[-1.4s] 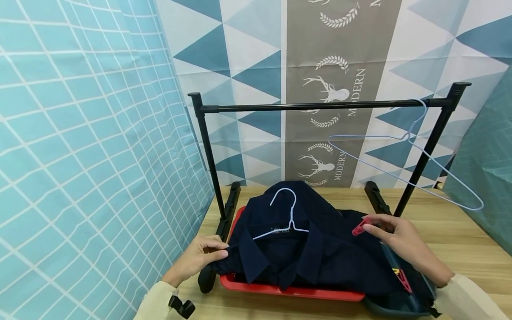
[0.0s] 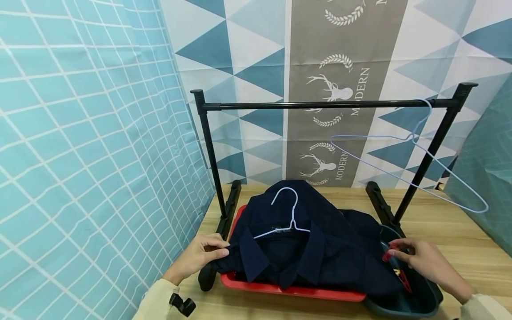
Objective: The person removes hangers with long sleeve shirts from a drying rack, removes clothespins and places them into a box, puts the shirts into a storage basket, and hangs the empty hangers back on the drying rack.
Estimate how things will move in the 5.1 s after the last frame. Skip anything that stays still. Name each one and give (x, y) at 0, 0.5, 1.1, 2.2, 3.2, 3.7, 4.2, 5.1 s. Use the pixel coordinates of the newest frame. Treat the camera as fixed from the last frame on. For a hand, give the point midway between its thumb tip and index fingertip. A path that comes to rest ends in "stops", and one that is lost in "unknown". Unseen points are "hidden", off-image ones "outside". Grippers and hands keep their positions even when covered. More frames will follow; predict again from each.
red clothespin: (389, 254) (392, 259) (397, 263) hidden hidden hidden hidden hidden
navy long sleeve shirt: (310, 244) (309, 245) (310, 245) (309, 245) (307, 241) (303, 232) stops
light blue wire hanger: (292, 228) (292, 228) (292, 228) (292, 228) (287, 224) (283, 211) (274, 210) (258, 211)
left hand: (224, 252) (224, 252) (224, 252) (224, 250) (223, 241) (232, 230) (248, 219) (233, 210)
right hand: (389, 249) (390, 256) (393, 261) (363, 257) (359, 269) (353, 243) (345, 237) (360, 227)

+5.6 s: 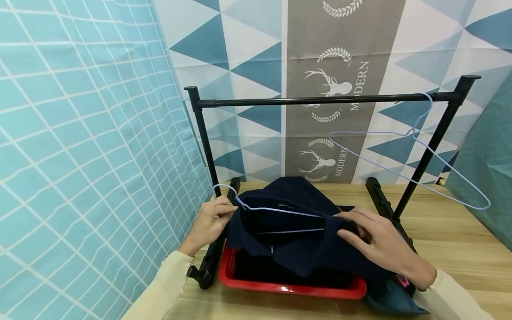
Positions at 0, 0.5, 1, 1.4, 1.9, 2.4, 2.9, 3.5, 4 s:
light blue wire hanger: (256, 213) (254, 213) (256, 212) (255, 214) (259, 217) (262, 220) (266, 220) (280, 218) (291, 216)
left hand: (231, 212) (229, 212) (230, 213) (230, 214) (234, 215) (240, 216) (239, 218) (235, 222) (234, 225)
right hand: (339, 227) (344, 226) (331, 239) (323, 238) (334, 225) (331, 227) (337, 226) (356, 225) (370, 225)

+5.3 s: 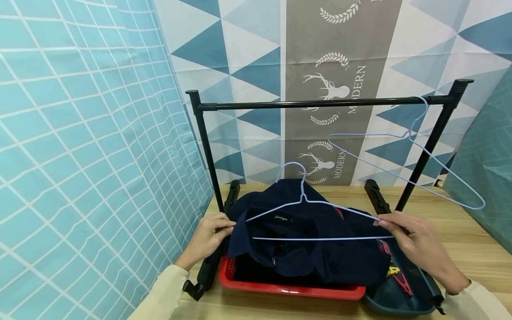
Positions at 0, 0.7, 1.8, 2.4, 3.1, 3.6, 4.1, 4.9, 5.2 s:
light blue wire hanger: (305, 215) (318, 212) (329, 202) (332, 201) (346, 179) (368, 153) (371, 153) (371, 158) (377, 156)
left hand: (231, 229) (231, 233) (220, 247) (221, 258) (220, 258) (220, 257) (220, 257) (221, 257) (222, 252)
right hand: (379, 225) (393, 223) (398, 222) (401, 221) (416, 205) (435, 185) (435, 184) (431, 191) (421, 200)

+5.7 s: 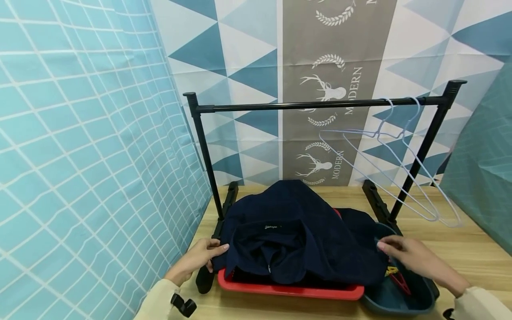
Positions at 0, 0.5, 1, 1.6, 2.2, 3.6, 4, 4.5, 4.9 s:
navy long sleeve shirt: (298, 239) (295, 239) (291, 239) (291, 240) stops
left hand: (221, 246) (213, 247) (248, 245) (238, 262) (239, 218) (245, 264) (246, 267) (245, 257) (249, 261)
right hand: (378, 244) (370, 268) (329, 233) (312, 270) (332, 222) (305, 277) (305, 284) stops

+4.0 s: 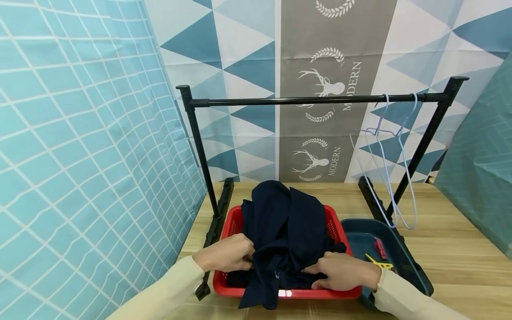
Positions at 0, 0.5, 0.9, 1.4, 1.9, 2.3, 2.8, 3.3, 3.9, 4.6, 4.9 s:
left hand: (243, 268) (241, 257) (246, 262) (241, 253) (238, 208) (242, 210) (244, 197) (248, 231) (240, 217) (229, 199) (232, 253)
right hand: (303, 284) (304, 285) (303, 284) (305, 263) (313, 208) (314, 208) (312, 202) (313, 260) (307, 211) (319, 201) (329, 269)

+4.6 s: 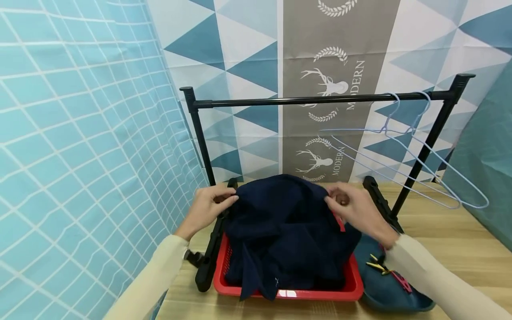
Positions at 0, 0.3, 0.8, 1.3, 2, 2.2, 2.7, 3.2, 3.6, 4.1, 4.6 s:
navy long sleeve shirt: (286, 234) (285, 238) (285, 240) (288, 241) (287, 243) (287, 244) (288, 233) (283, 245) (284, 243) (284, 245) (283, 251)
left hand: (233, 199) (236, 253) (237, 271) (235, 226) (248, 209) (244, 210) (241, 209) (237, 275) (240, 241) (234, 222) (248, 266)
right hand: (322, 201) (333, 270) (329, 282) (329, 240) (313, 221) (314, 219) (332, 211) (327, 284) (327, 257) (311, 229) (327, 272)

